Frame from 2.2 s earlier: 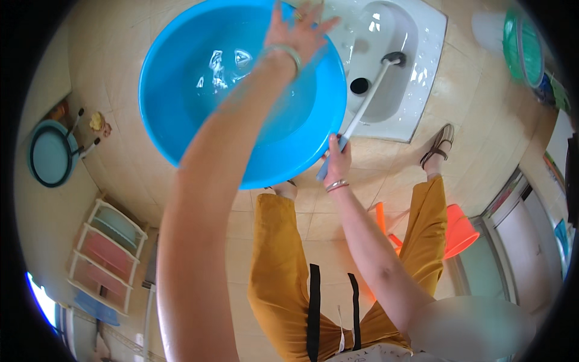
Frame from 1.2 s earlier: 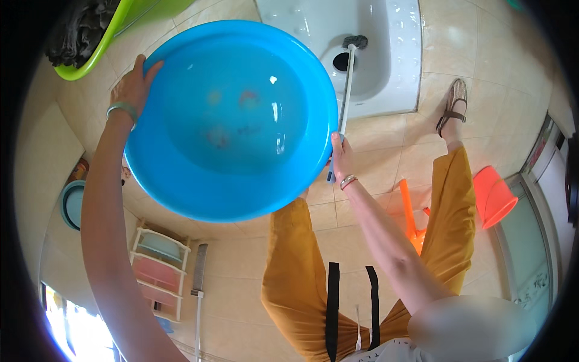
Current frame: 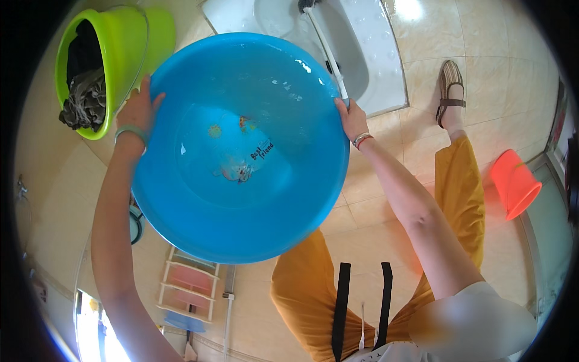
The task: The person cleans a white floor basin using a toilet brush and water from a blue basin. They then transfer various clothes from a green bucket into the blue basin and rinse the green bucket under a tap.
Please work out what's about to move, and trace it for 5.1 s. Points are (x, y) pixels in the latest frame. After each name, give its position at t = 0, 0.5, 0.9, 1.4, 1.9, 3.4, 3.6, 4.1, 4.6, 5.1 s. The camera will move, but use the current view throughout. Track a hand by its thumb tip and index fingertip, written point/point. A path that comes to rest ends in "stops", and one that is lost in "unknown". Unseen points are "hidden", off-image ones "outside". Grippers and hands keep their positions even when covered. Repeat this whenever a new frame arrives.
large blue plastic basin: (239, 148) (236, 145) (244, 153) (246, 157) (244, 157) (250, 173) (246, 170) (247, 172) (252, 169) (264, 178)
white long-handled toilet brush: (328, 54) (331, 62) (337, 65) (323, 60) (321, 53) (331, 81) (334, 67) (334, 82) (336, 81) (338, 87)
left hand: (160, 92)/(148, 74) (220, 46)/(238, 25) (225, 47)/(236, 28) (219, 51)/(230, 32) (219, 52)/(229, 32) (252, 69)/(265, 54) (258, 64)/(269, 50) (251, 61)/(261, 49) (250, 66)/(260, 52) (219, 102)/(224, 81)
right hand: (337, 98)/(343, 108) (337, 104)/(342, 112) (348, 106)/(353, 111) (357, 102)/(356, 82) (357, 91)/(361, 91) (362, 110)/(374, 115) (366, 97)/(377, 103) (364, 110)/(375, 117) stops

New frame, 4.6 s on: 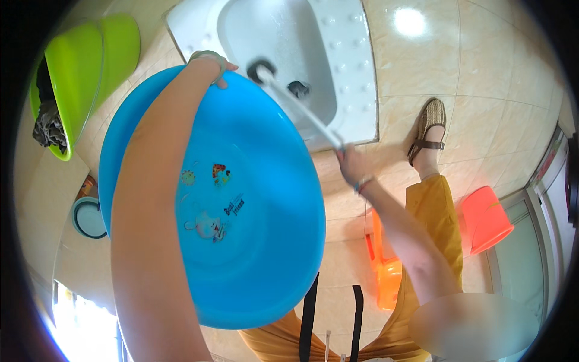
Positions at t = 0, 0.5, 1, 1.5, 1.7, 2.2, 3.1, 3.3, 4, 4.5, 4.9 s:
large blue plastic basin: (214, 195) (223, 207) (214, 201) (185, 174) (178, 163) (168, 170) stops
white long-handled toilet brush: (305, 110) (306, 117) (327, 137) (328, 131) (321, 121) (311, 121) (330, 77) (321, 12) outside outside outside
left hand: (217, 88)/(229, 70) (180, 132)/(187, 107) (134, 221)/(129, 202) (177, 233)/(175, 226) (188, 220)/(186, 214) (256, 210)/(266, 201) (372, 99)/(398, 96) (375, 44)/(400, 46) (378, 49)/(379, 46) (303, 67)/(331, 46) (207, 187)/(216, 162)
right hand: (332, 147)/(344, 152) (331, 147)/(343, 154) (352, 170)/(365, 174) (358, 171)/(369, 176) (345, 162)/(356, 166) (335, 174)/(338, 147) (396, 160)/(393, 124) (409, 114)/(407, 72) (387, 43)/(389, 31) (397, 33)/(368, 32) (245, 125)/(243, 118)

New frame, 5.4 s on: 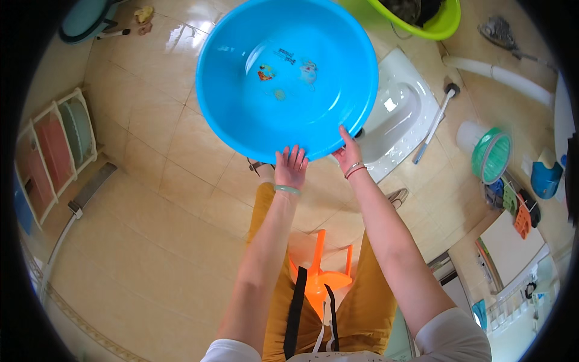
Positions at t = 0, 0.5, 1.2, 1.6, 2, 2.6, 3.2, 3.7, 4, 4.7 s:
large blue plastic basin: (287, 78) (258, 39) outside outside outside outside stops
dark olive-brown garment: (403, 9) (403, 9) (403, 9) (403, 9) (403, 9) (403, 9) (403, 9) outside outside hidden
left hand: (276, 150)/(288, 144) (191, 99)/(171, 107) (195, 5)/(191, 5) outside (228, 7)/(230, 23) outside outside outside outside unknown
right hand: (343, 126)/(340, 127) (294, 106)/(299, 105) outside/(277, 3) outside (294, 7)/(296, 17) unknown

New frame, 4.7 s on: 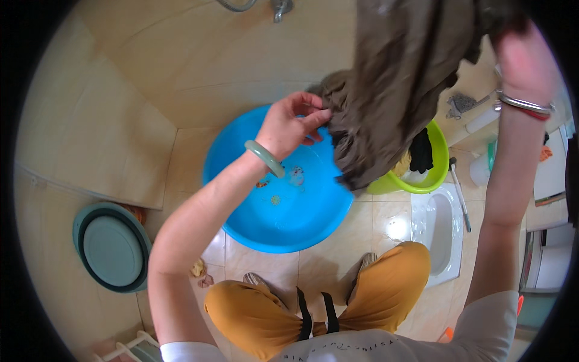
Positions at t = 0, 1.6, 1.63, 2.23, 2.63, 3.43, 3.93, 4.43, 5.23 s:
dark olive-brown garment: (398, 91) (306, 198) stops
black garment: hidden (389, 133) (384, 130) (264, 153) (243, 174) stops
black garment: (421, 151) (421, 151) (421, 151) (421, 151) (409, 138) (447, 122) (319, 134) (299, 203) (299, 203)
mustard-yellow garment: (403, 164) (403, 164) (403, 164) (403, 164) (403, 164) (403, 164) (403, 164) (403, 164) (442, 116)
left hand: (320, 115)/(306, 104) (383, 123)/(381, 116) (380, 118)/(380, 113) (242, 143)/(255, 139) (361, 147)/(363, 144) (408, 121)/(407, 108) (278, 94)/(277, 100) (313, 135)/(311, 133) (384, 132)/(379, 114)

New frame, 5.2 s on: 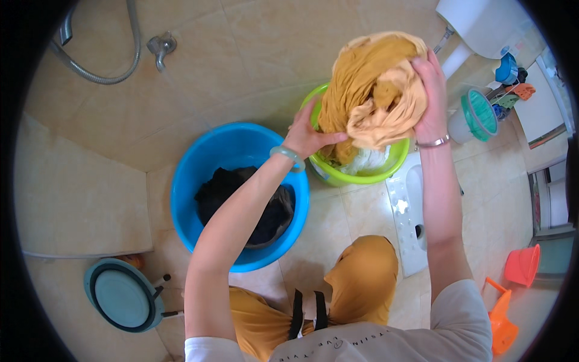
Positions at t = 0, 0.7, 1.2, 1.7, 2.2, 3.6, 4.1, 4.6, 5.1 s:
mustard-yellow garment: (374, 93) (217, 164) (239, 186) (259, 187) stops
white long-sleeved garment: (369, 160) (369, 160) (369, 160) (369, 160) (363, 144) (274, 147) (181, 200) (230, 218) (237, 217)
pale yellow-green garment: hidden hidden (320, 143) (320, 143) (320, 143) (320, 143) (320, 143) (320, 143) (335, 139)
left hand: (329, 124)/(320, 105) (194, 110)/(200, 87) (234, 191)/(225, 159) (263, 225)/(257, 205) (315, 165)/(316, 159) (178, 70)/(224, 50) (119, 157)/(133, 148) (240, 219)/(230, 192) (264, 208)/(265, 197)
right hand: (393, 61)/(390, 52) (307, 19)/(294, 1) (279, 184)/(276, 173) (278, 215)/(270, 197) (369, 132)/(378, 129) (334, 121)/(333, 101) (209, 222)/(197, 193) (270, 210)/(267, 189) (332, 132)/(331, 123)

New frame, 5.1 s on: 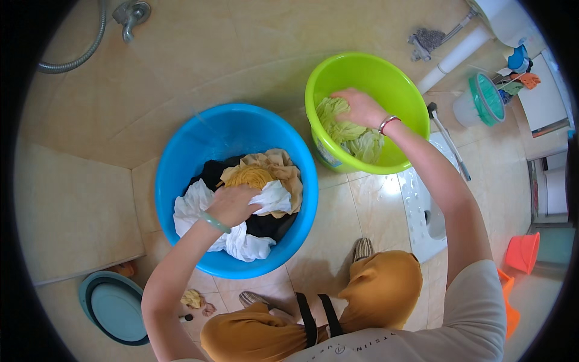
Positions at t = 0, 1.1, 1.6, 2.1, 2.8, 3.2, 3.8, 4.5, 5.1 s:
white long-sleeved garment: (228, 220) (240, 246) stops
pale yellow-green garment: (342, 122) (372, 44) (217, 194) (197, 197) (228, 199) (228, 199) (228, 199) (228, 199) (227, 210)
white and cream garment: (366, 146) (366, 146) (366, 146) (366, 146) (361, 147) (379, 117) (412, 50) (173, 151) (231, 159)
left hand: (259, 208)/(259, 194) (313, 60)/(315, 27) (170, 178)/(172, 155) (157, 204)/(153, 176) (351, 146)/(348, 134) (355, 145)/(353, 104) (309, 6)/(335, 10) (152, 161)/(151, 147) (239, 188)/(229, 176)

